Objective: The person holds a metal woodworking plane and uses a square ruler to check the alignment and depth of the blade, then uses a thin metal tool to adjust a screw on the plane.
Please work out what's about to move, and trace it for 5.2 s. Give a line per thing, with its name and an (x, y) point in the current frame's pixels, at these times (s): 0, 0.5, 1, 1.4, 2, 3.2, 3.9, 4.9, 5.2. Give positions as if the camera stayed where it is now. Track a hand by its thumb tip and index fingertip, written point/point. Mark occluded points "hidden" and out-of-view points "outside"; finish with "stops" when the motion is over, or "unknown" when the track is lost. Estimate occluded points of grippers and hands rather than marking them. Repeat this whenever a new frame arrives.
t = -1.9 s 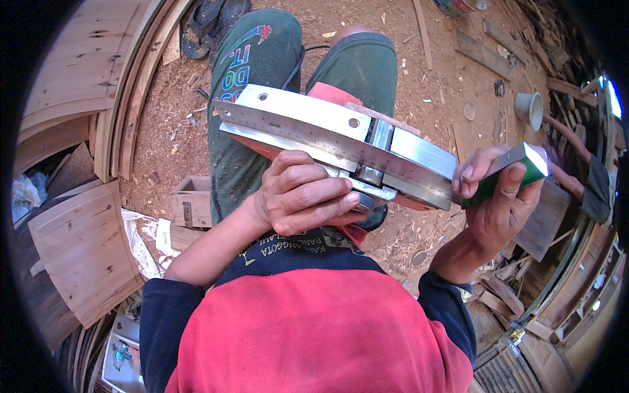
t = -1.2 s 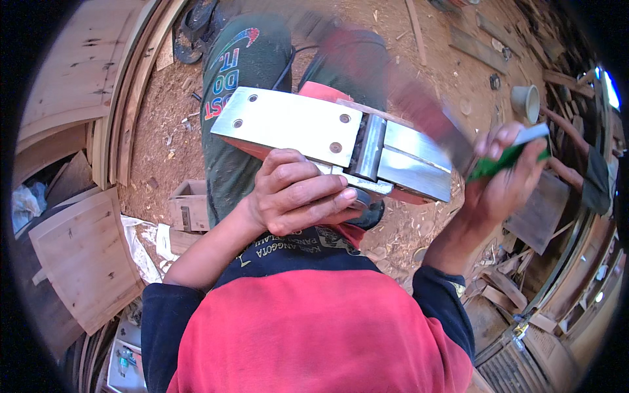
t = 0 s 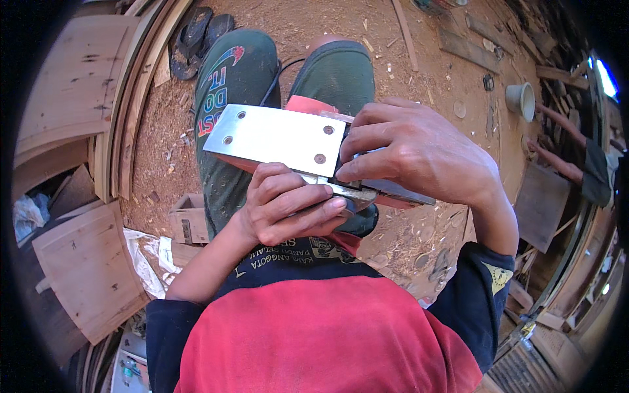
electric planer with silver sole and orange body: (319, 152) (319, 152) (318, 153) (319, 152) (317, 151) (328, 156) (333, 156) (318, 151) (318, 151)
steel square ruler with green handle: hidden hidden hidden hidden hidden (353, 105) (361, 96) (368, 121) (365, 118)
right hand: (371, 179)/(357, 174) (371, 180)/(351, 167) (373, 185)/(350, 170) (362, 174)/(358, 165) (360, 160)/(358, 148) (357, 126)/(379, 121) (375, 118)/(385, 119) (495, 93)/(480, 85) (488, 90)/(476, 82)

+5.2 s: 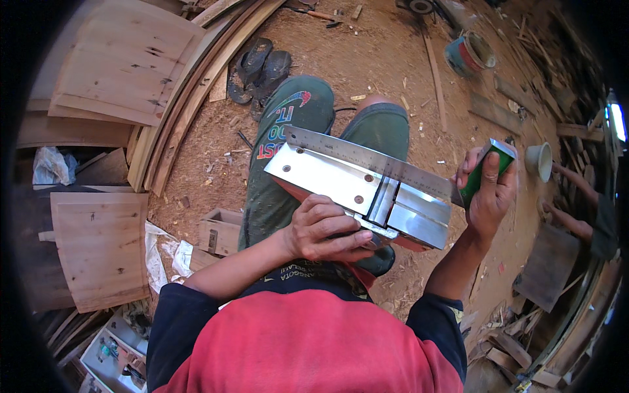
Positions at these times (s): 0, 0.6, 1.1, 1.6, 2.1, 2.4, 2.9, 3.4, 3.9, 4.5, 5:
right hand: (494, 154)/(487, 148) (492, 164)/(486, 153) (492, 164)/(486, 152) (490, 166)/(485, 157) (490, 167)/(486, 155) (490, 168)/(487, 155) (492, 170)/(487, 161) unknown

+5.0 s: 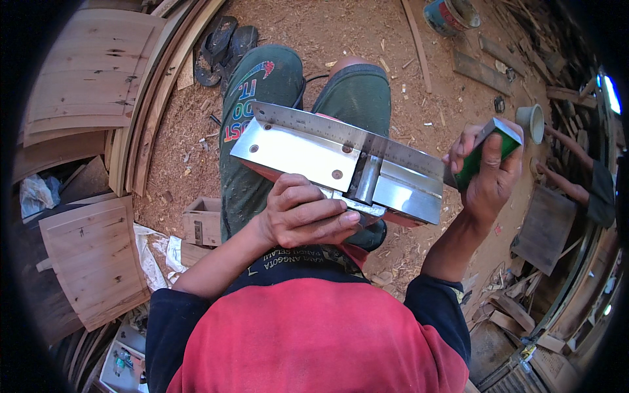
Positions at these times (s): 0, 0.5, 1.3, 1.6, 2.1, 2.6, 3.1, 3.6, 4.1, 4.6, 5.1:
steel square ruler with green handle: (384, 149) (379, 176) (376, 182) (376, 182) (375, 185) stops
right hand: (496, 136)/(490, 116) (511, 164)/(504, 139) (498, 173)/(498, 143) (498, 174)/(499, 144) (496, 182)/(490, 158) unknown

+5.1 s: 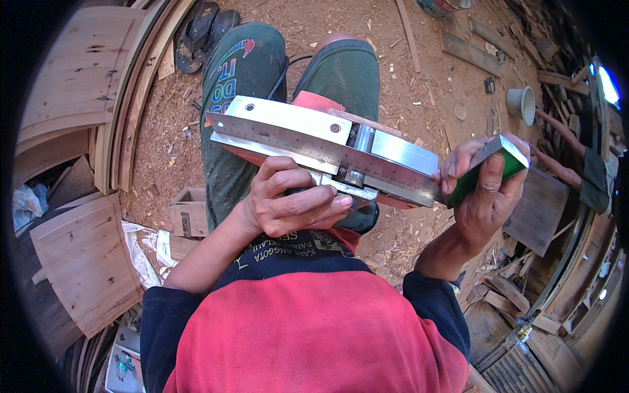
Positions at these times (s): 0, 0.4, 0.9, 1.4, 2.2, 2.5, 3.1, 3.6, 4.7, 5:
steel square ruler with green handle: (369, 164) (369, 166) (375, 164) (381, 162) hidden hidden (379, 121) (387, 109) stops
black Y-shaped socket wrench: hidden hidden hidden hidden (203, 121) (215, 109) (178, 99) hidden (491, 16) (506, 53)
left hand: (333, 201)/(349, 201) (333, 203)/(349, 203) (333, 202)/(351, 201) (326, 202)/(347, 203) (207, 153)/(203, 155) (218, 115)/(210, 115) (174, 92)/(175, 95) unknown

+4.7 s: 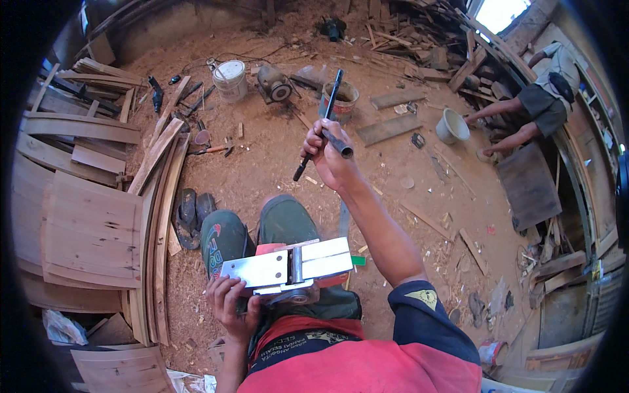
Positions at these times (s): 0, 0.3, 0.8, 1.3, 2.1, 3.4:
black Y-shaped socket wrench: (324, 131) (353, 140) (385, 161) (417, 177) (286, 163) (258, 226)
left hand: (255, 295)/(240, 282) (275, 306)/(259, 286) (289, 311)/(269, 291) (314, 312)/(296, 298) (306, 303)/(308, 293) (308, 302)/(309, 290)
right hand: (324, 120)/(319, 133) (355, 128)/(361, 138) (393, 149)/(385, 159) (422, 165)/(409, 167) (264, 170)/(280, 168) (253, 247)/(263, 218)

